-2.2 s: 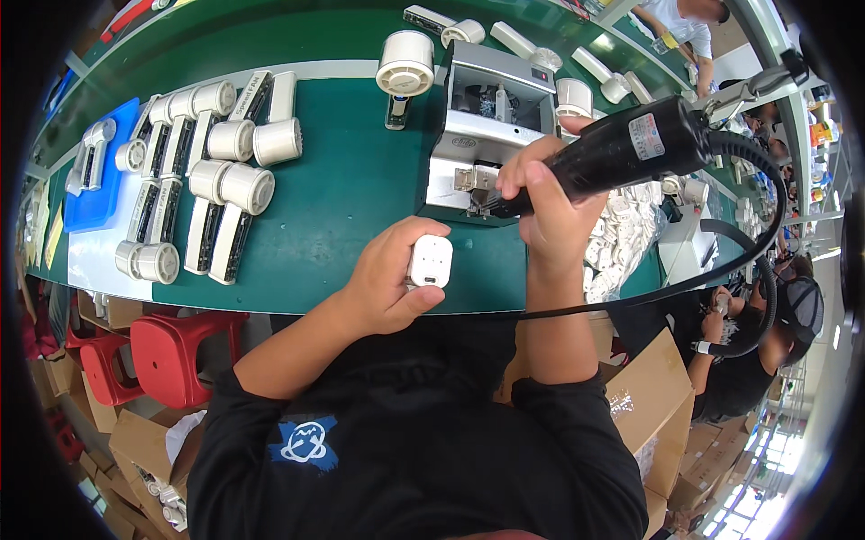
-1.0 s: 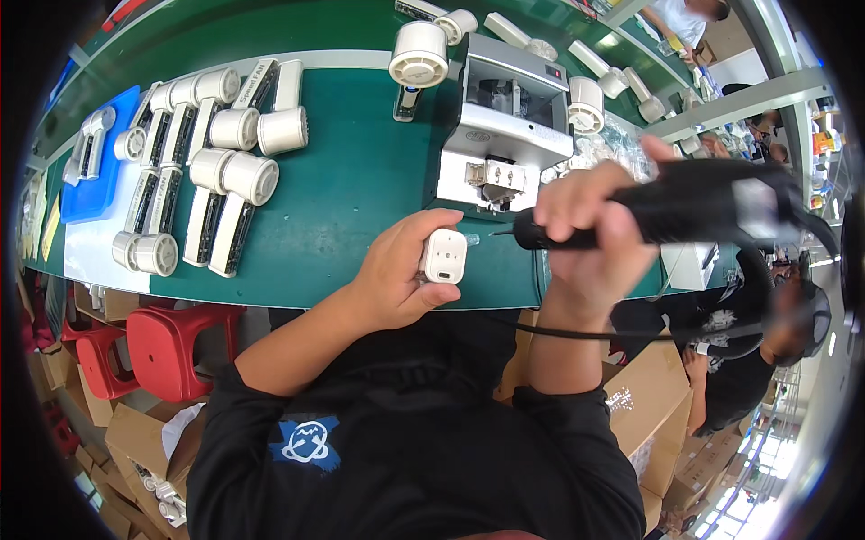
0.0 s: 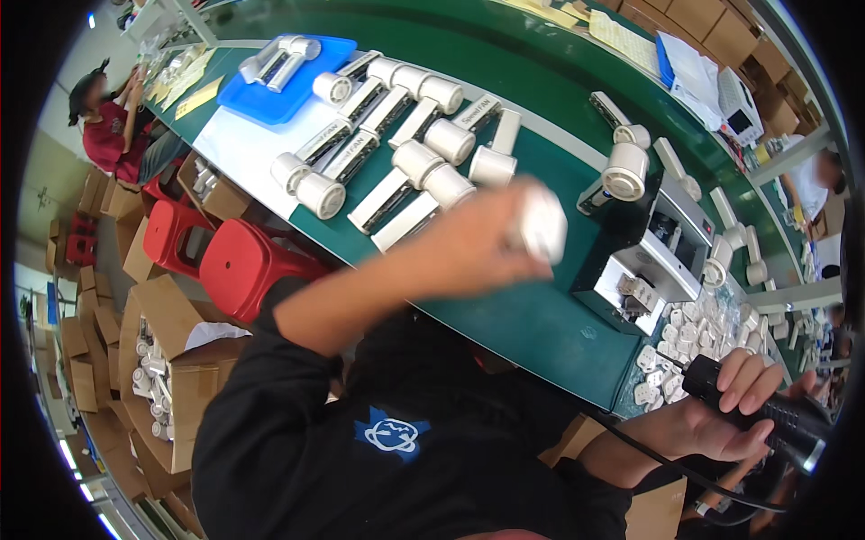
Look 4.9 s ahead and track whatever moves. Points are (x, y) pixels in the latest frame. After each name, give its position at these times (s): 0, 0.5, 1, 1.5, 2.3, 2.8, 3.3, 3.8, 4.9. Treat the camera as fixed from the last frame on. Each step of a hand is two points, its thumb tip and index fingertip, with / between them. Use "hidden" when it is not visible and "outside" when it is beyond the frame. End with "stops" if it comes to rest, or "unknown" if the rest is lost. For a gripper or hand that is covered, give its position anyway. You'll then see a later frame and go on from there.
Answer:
black electric screwdriver: (757, 408) (747, 370) (764, 351) (753, 245) (753, 245) (767, 276) (729, 301) (766, 343) (733, 334)
white handheld fan: (535, 227) (290, 126) hidden hidden (300, 130) stops
white handheld fan: (620, 123) (620, 123) (620, 123) (604, 85) (555, 293) (568, 307) (570, 301) (586, 313) (586, 310)
small white plastic end cap: hidden hidden hidden hidden (595, 293) (577, 307) (575, 300) (590, 312) (585, 309)
left hand: (544, 272)/(539, 203) (316, 119)/(298, 114) (537, 92)/(561, 73) (589, 81)/(617, 49) (573, 326)/(587, 280) (577, 335)/(593, 288) (578, 334)/(590, 281) (591, 343)/(605, 293) (586, 345)/(596, 290)
right hand: (765, 434)/(810, 359) (724, 383)/(772, 305) (733, 339)/(761, 295) (677, 337)/(684, 327) (599, 315)/(604, 302) (751, 262)/(781, 244) (695, 282)/(713, 263) (753, 351)/(765, 267) (721, 333)/(733, 285)

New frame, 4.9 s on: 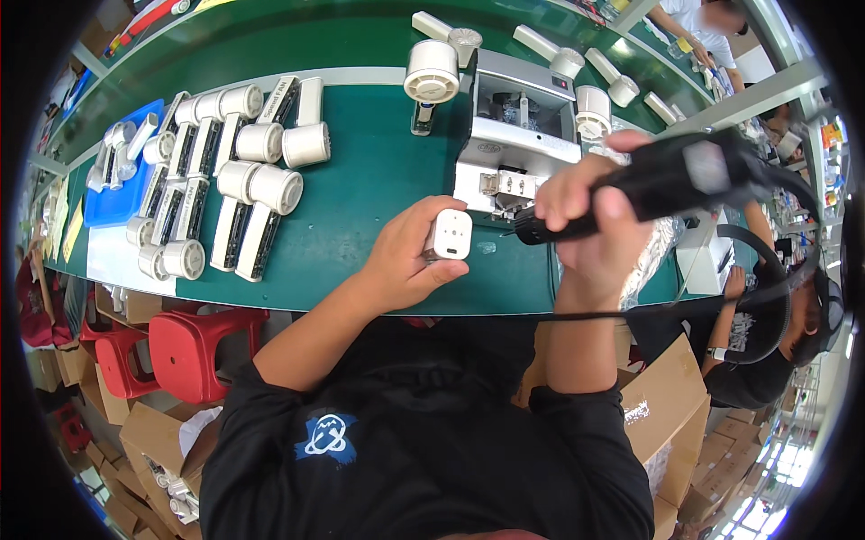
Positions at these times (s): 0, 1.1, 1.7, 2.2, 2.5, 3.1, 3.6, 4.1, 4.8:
black electric screwdriver: (642, 186) (722, 232) (726, 221) (709, 192) (663, 119) (663, 119) (600, 78) (605, 154) (696, 238)
white handheld fan: (447, 238) (411, 249) (289, 7) (266, 5) stops
white handheld fan: (451, 36) (451, 36) (451, 36) (418, 32) outside (428, 271) (442, 296) (451, 257) (471, 262)
small white plastic end cap: hidden hidden hidden hidden (617, 185) (461, 253) (451, 293) (455, 254) (475, 259)
left hand: (472, 272)/(458, 209) (420, 272)/(414, 221) (291, 10)/(271, 17) (367, 32)/(381, 22) (364, 1)/outside (460, 298)/(457, 239) (462, 333)/(465, 268) (475, 290)/(466, 225) (493, 298)/(486, 230)
right hand: (613, 196)/(609, 131) (779, 282)/(776, 140) (701, 222)/(726, 173) (666, 188)/(672, 129) (611, 182)/(609, 171) (477, 254)/(467, 234) (529, 105)/(573, 32) (554, 161)/(577, 124) (684, 277)/(688, 146)

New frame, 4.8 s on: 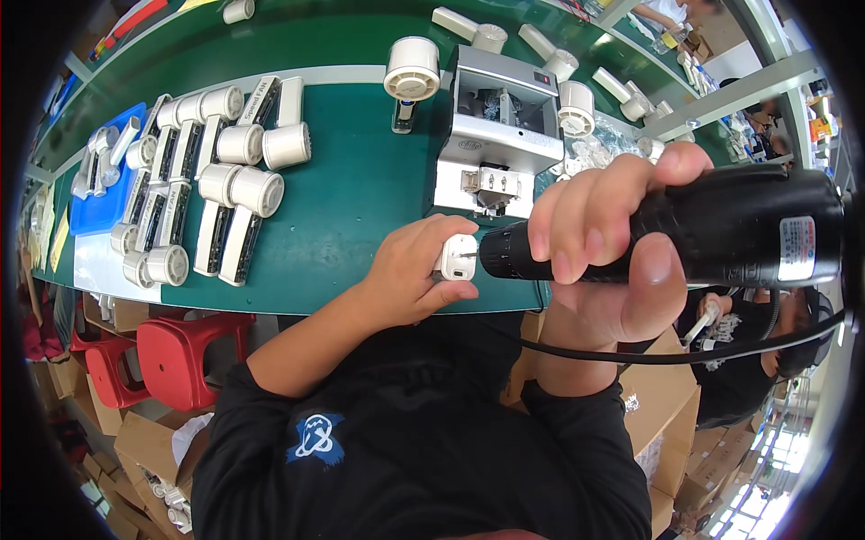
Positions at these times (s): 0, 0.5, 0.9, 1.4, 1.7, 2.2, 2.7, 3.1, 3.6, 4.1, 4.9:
black electric screwdriver: (683, 232) (611, 146) (678, 225) (675, 201) (698, 270) (698, 231) (692, 240) (663, 120) (663, 120) (663, 120) (603, 145)
white handheld fan: (456, 259) (438, 256) (446, 258) (446, 257) (417, 271) (268, 5) (249, 5) stops
white handheld fan: (473, 31) (473, 31) (473, 31) (473, 31) (473, 31) (473, 31) (473, 31) outside (409, 241) (424, 231) (411, 238)
small white plastic end cap: (459, 256) (440, 253) (451, 256) (452, 256) (435, 270) hidden hidden hidden hidden hidden hidden
small white plastic end cap: hidden hidden hidden hidden hidden hidden hidden (597, 190) (491, 211) (432, 224) (415, 235)
left hand: (479, 295)/(470, 228) (458, 302)/(445, 223) (471, 310)/(457, 226) (469, 305)/(460, 229) (413, 292)/(404, 242) (276, 4)/(256, 6) (392, 40)/(421, 15) outside (440, 255)/(428, 210) (448, 260)/(427, 192) (431, 266)/(423, 201)
right hand: (674, 271)/(676, 140) (557, 138)/(577, 101) (685, 244)/(689, 140) (656, 219)/(652, 101) (753, 321)/(785, 174) (669, 201)/(708, 156) (657, 224)/(685, 173) (605, 184)/(603, 179) (490, 218)/(491, 206) (438, 263)/(427, 221) (537, 143)/(562, 112)

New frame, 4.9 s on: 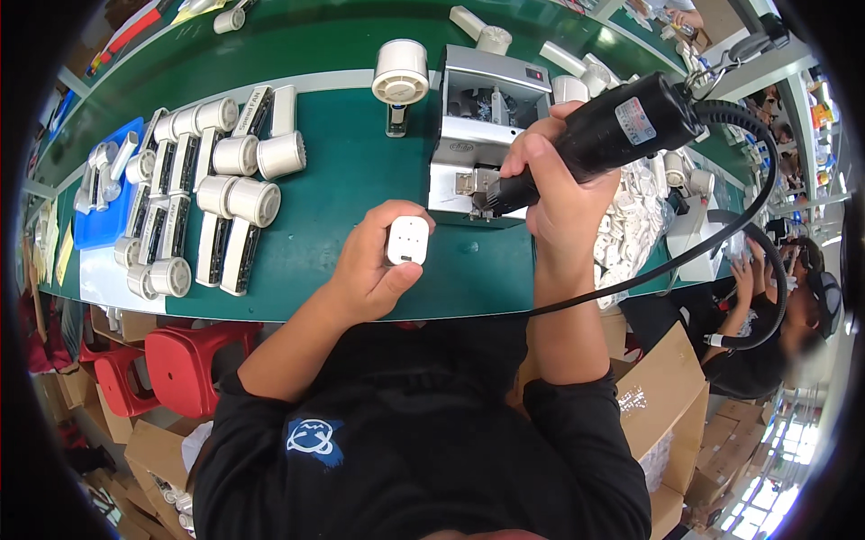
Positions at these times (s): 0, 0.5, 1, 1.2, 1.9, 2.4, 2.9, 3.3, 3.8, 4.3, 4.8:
black electric screwdriver: (601, 139) (672, 203) (660, 180) (637, 143) (658, 190) (639, 177) (704, 228) (698, 189) (689, 213) (580, 71) (580, 71)
white handheld fan: (406, 243) (425, 241) (430, 240) (415, 241) (427, 242) (428, 248) (234, 131) (225, 28) (230, 15) stops
white handheld fan: (482, 31) (482, 31) (482, 31) (482, 31) (482, 31) (482, 31) (482, 31) (482, 31) (482, 31) outside (405, 250)
small white plastic end cap: (408, 240) (430, 237) (435, 239) (419, 239) (433, 239) (445, 243) (214, 95) hidden hidden hidden hidden
small white plastic end cap: hidden hidden hidden hidden hidden hidden hidden hidden hidden (561, 184) (454, 225)
left hand: (425, 271)/(416, 205) (451, 273)/(434, 209) (454, 280)/(438, 208) (439, 288)/(423, 209) (452, 284)/(436, 210) (460, 282)/(448, 216) (270, 163)/(255, 127) (238, 19)/(230, 33) (372, 11)/outside outside (434, 265)/(396, 197)
right hand: (529, 142)/(554, 108) (648, 218)/(662, 83) (556, 214)/(595, 90) (573, 144)/(600, 90) (617, 193)/(635, 60) (573, 182)/(604, 94) (721, 223)/(742, 152) (675, 172)/(702, 138) (631, 182)/(667, 135) (564, 189)/(568, 173) (474, 236)/(466, 220)

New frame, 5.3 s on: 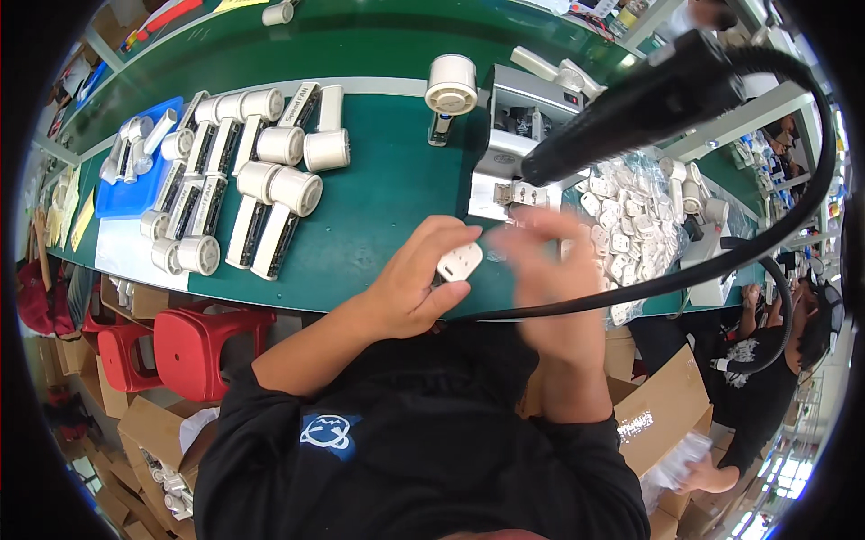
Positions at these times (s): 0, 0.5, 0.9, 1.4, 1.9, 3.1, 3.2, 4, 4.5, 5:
black electric screwdriver: (635, 115) (648, 146) (627, 163) (625, 167) (669, 233) (674, 234) (671, 230) (715, 255) (704, 172) (699, 166)
white handheld fan: (454, 266) (448, 255) (447, 261) (454, 259) (470, 263) (465, 264) (465, 263) (455, 268) (277, 11) (267, 12)
small white plastic end cap: (459, 261) (453, 252) (452, 257) (458, 256) (476, 260) (470, 262) (472, 262) (510, 257) hidden hidden
left hand: (466, 286)/(464, 217) (465, 285)/(457, 226) (466, 285)/(463, 229) (475, 291)/(469, 228) (493, 296)/(484, 236) (480, 308)/(472, 235) (480, 308)/(473, 237) (432, 305)/(435, 246) (291, 21)/(275, 28) (414, 22)/outside
right hand: (533, 269)/(536, 236) (591, 143)/(614, 106) (566, 170)/(585, 130) (577, 162)/(587, 131) (710, 268)/(673, 145) (701, 250)/(670, 132) (724, 263)/(688, 124) (766, 312)/(773, 182) (703, 237)/(719, 166) (693, 260)/(730, 193)

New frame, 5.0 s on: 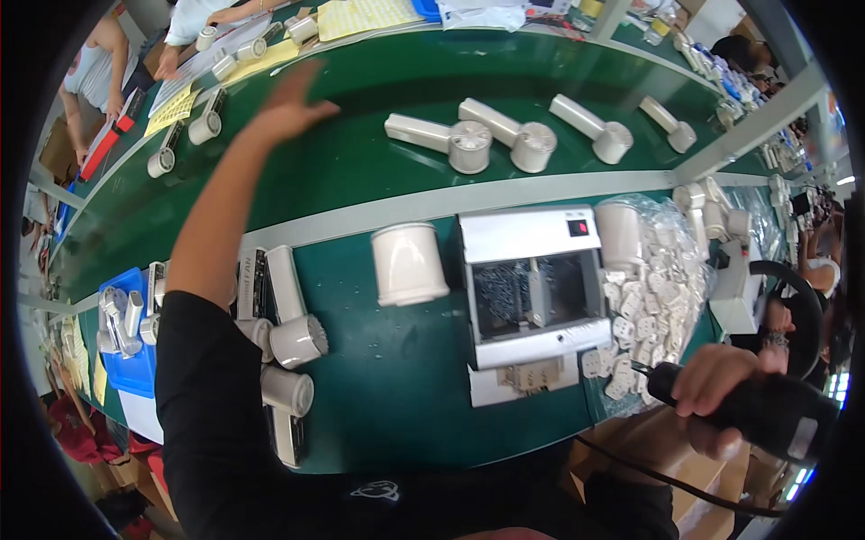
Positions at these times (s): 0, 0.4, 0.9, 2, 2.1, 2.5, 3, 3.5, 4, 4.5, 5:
black electric screwdriver: (743, 408) (760, 372) (558, 300) (646, 331) (647, 369) outside outside outside (649, 336) (717, 373) (733, 278)
white handheld fan: (446, 140) (360, 122) (372, 480) (448, 437) (452, 436) (470, 427) (472, 428) (477, 428) (446, 440) (458, 433) (457, 437)
small white plastic end cap: hidden hidden (586, 353) (450, 457) (454, 456) (474, 452) (473, 455) (479, 453) (448, 459) (461, 454) (459, 459)
left hand: (334, 106)/(321, 62) (345, 115)/(333, 81) (410, 470)/(382, 460) (468, 487)/(454, 423) (473, 486)/(457, 423) (495, 481)/(479, 425) (496, 485)/(477, 428) (501, 482)/(481, 422) (471, 494)/(449, 422) (485, 490)/(460, 416) (484, 492)/(459, 424)
right hand: (712, 459)/(778, 345) (728, 462)/(744, 261) (591, 350)/(597, 337) (561, 382)/(587, 329) (565, 422)/(595, 361) outside outside outside (568, 386)/(601, 328) (649, 416)/(696, 333) (706, 290)/(742, 219)

